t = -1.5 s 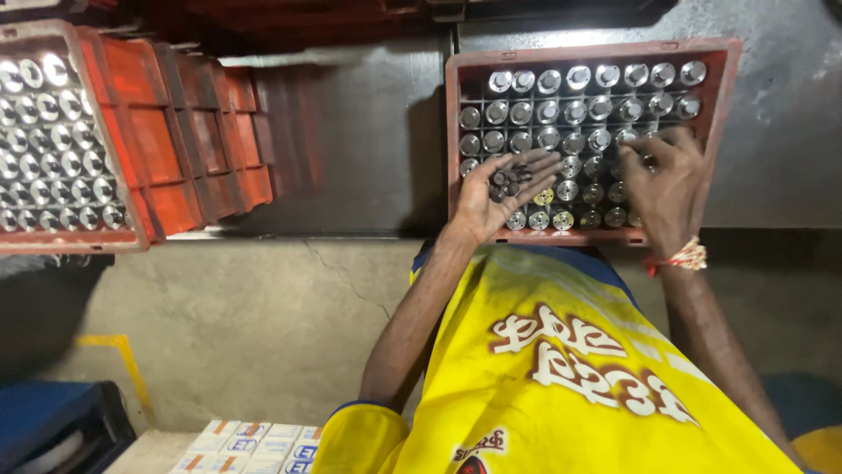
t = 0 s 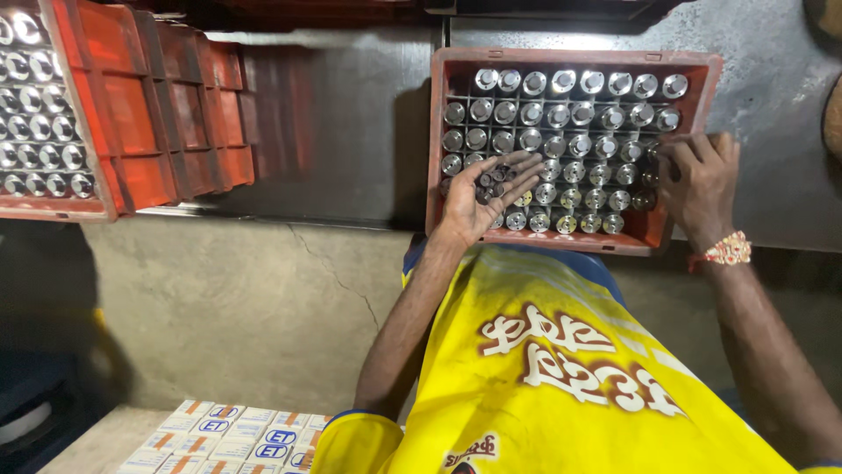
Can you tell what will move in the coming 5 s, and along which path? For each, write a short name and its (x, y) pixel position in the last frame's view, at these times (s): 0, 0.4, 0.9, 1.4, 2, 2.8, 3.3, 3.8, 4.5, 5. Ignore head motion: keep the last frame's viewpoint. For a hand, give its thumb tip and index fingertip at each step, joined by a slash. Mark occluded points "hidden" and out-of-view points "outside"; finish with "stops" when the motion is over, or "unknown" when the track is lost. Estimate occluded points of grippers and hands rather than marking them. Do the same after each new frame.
handful of small dark metal caps: (493, 183) (497, 179) (481, 200) (403, 197) (434, 195) (427, 187) (434, 190) (438, 189) (437, 187) (445, 193)
left hand: (492, 158)/(526, 154) (497, 153)/(533, 151) (477, 175)/(504, 172) (393, 178)/(415, 164) (426, 168)/(454, 156) (418, 163)/(449, 152) (425, 165)/(458, 153) (429, 166)/(459, 158) (431, 165)/(463, 159) (443, 171)/(472, 167)
right hand: (668, 161)/(668, 157) (648, 176)/(648, 161) (509, 194)/(511, 186) (493, 188)/(477, 174) (446, 195)/(449, 183) (508, 195)/(503, 175) (453, 206)/(452, 195) (530, 166)/(532, 159) (510, 173)/(506, 168) (544, 164)/(550, 160)

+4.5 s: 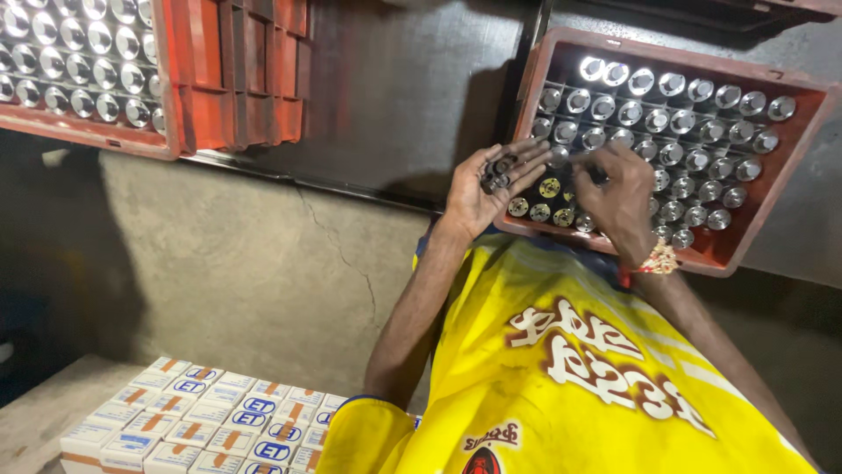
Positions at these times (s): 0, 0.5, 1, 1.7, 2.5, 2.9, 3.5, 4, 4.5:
handful of small dark metal caps: (496, 174) (502, 182) (498, 179) (523, 187) (530, 185) (525, 184) (521, 183) (531, 195) (550, 199)
left hand: (494, 151)/(528, 149) (505, 158)/(535, 159) (500, 152)/(535, 151) (529, 162)/(561, 171) (538, 144)/(563, 155) (530, 149)/(568, 165) (530, 151)/(564, 163) (543, 160)/(561, 171) (566, 169)/(596, 174)
right hand: (577, 171)/(574, 166) (614, 167)/(623, 164) (601, 194)/(611, 188) (605, 183)/(611, 176) (564, 183)/(569, 167) (669, 188)/(681, 183) (641, 205)/(656, 193) (559, 196)/(560, 184) (590, 200)/(604, 191)

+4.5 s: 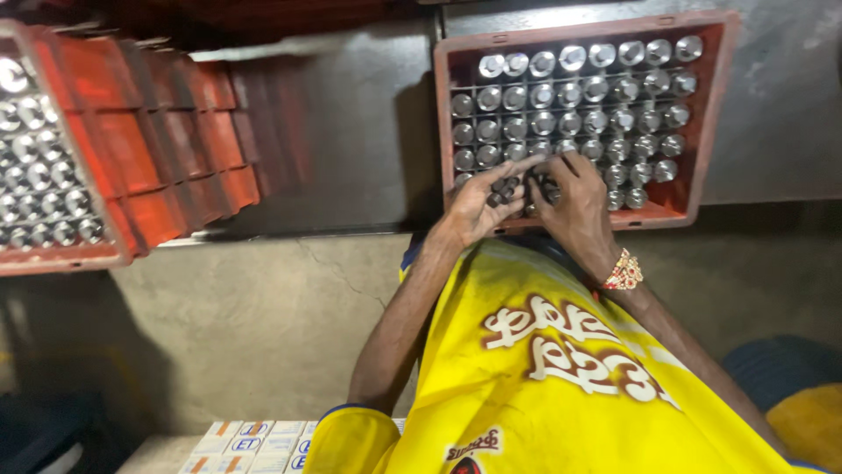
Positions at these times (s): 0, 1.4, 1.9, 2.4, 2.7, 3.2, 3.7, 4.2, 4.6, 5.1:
handful of small dark metal caps: (504, 191) (496, 187) (492, 188) (510, 179) (517, 182) (531, 170) (526, 173) (515, 170) (530, 181) (542, 185)
left hand: (510, 159)/(540, 156) (502, 154)/(536, 163) (501, 157)/(529, 164) (515, 147)/(545, 149) (520, 156)/(549, 157) (528, 149)/(560, 148) (528, 150)/(556, 152) (516, 150)/(543, 152) (529, 162)/(559, 164) (551, 161)/(576, 165)
right hand: (538, 184)/(548, 172) (633, 160)/(649, 159) (651, 152)/(648, 153) (531, 189)/(532, 175) (541, 195)/(542, 174) (567, 175)/(572, 165) (663, 154)/(673, 150) (669, 186)/(668, 159) (563, 183)/(568, 170) (557, 194)/(567, 181)

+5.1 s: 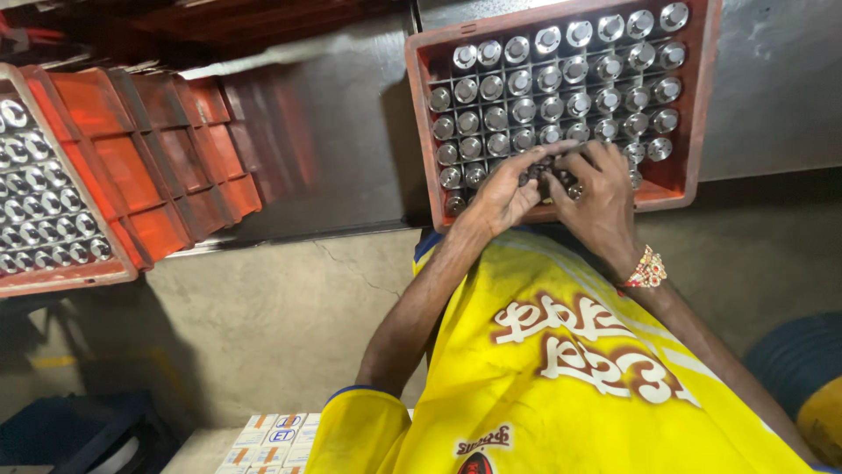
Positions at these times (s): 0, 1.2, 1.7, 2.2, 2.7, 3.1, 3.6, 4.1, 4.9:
handful of small dark metal caps: (537, 172) (520, 176) (531, 181) (512, 175) (522, 166) (522, 184) (513, 175) (509, 173) (495, 181)
left hand: (544, 147)/(571, 149) (525, 147)/(555, 156) (537, 154)/(571, 164) (516, 148)/(552, 151) (523, 139)/(562, 145) (529, 153)/(562, 160) (516, 152)/(544, 157) (508, 147)/(541, 156) (500, 156)/(530, 163)
right hand: (549, 181)/(557, 167) (569, 164)/(572, 151) (604, 175)/(615, 164) (670, 159)/(672, 157) (633, 154)/(635, 140) (542, 183)/(548, 172) (624, 165)/(636, 160) (592, 164)/(596, 157) (600, 162)/(609, 162)

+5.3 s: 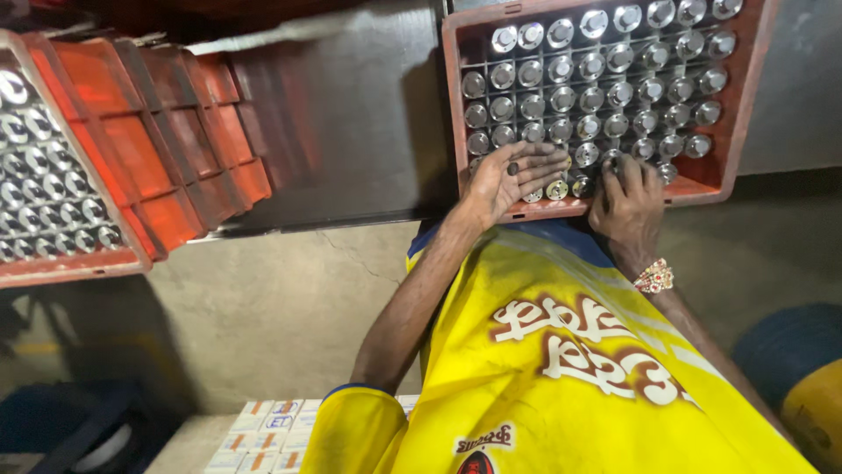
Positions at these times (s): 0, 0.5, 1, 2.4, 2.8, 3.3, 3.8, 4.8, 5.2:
handful of small dark metal caps: hidden hidden hidden hidden (554, 117) (523, 157) (520, 164) (503, 164) (498, 171)
left hand: (520, 142)/(550, 150) (530, 136)/(568, 148) (513, 137)/(542, 144) (499, 136)/(516, 131) (534, 87)/(570, 74) (510, 126)/(540, 124) (505, 137)/(527, 140) (491, 146)/(519, 142) (494, 145)/(528, 136)
right hand: (608, 179)/(611, 160) (579, 166)/(586, 157) (597, 177)/(597, 162) outside (541, 103)/(551, 106) (517, 182)/(528, 170) (515, 217)/(528, 207) (545, 151)/(545, 140) (564, 151)/(565, 136)

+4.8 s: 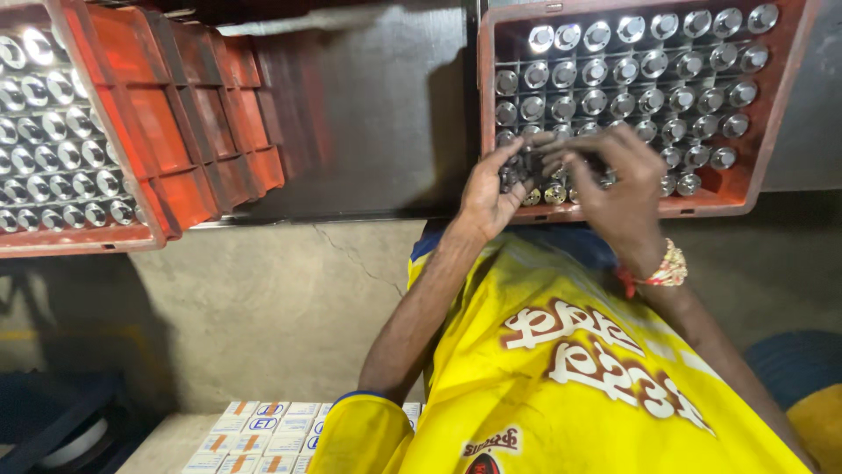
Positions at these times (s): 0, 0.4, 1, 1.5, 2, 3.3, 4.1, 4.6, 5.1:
handful of small dark metal caps: (522, 167) (518, 174) (497, 170) (499, 176) (518, 178) (486, 172) (494, 170) (498, 173) (480, 170)
left hand: (512, 148)/(539, 146) (516, 147)/(550, 140) (489, 143)/(522, 131) (493, 149)/(530, 138) (513, 156)/(544, 146) (482, 146)/(510, 139) (489, 148)/(520, 142) (494, 145)/(525, 137) (474, 146)/(502, 136)
right hand: (571, 154)/(571, 143) (588, 156)/(591, 141) (584, 162)/(575, 142) (516, 196)/(509, 182) (553, 190)/(549, 174) (566, 173)/(564, 166) (514, 189)/(512, 173) (533, 181)/(536, 170) (551, 178)/(535, 173)

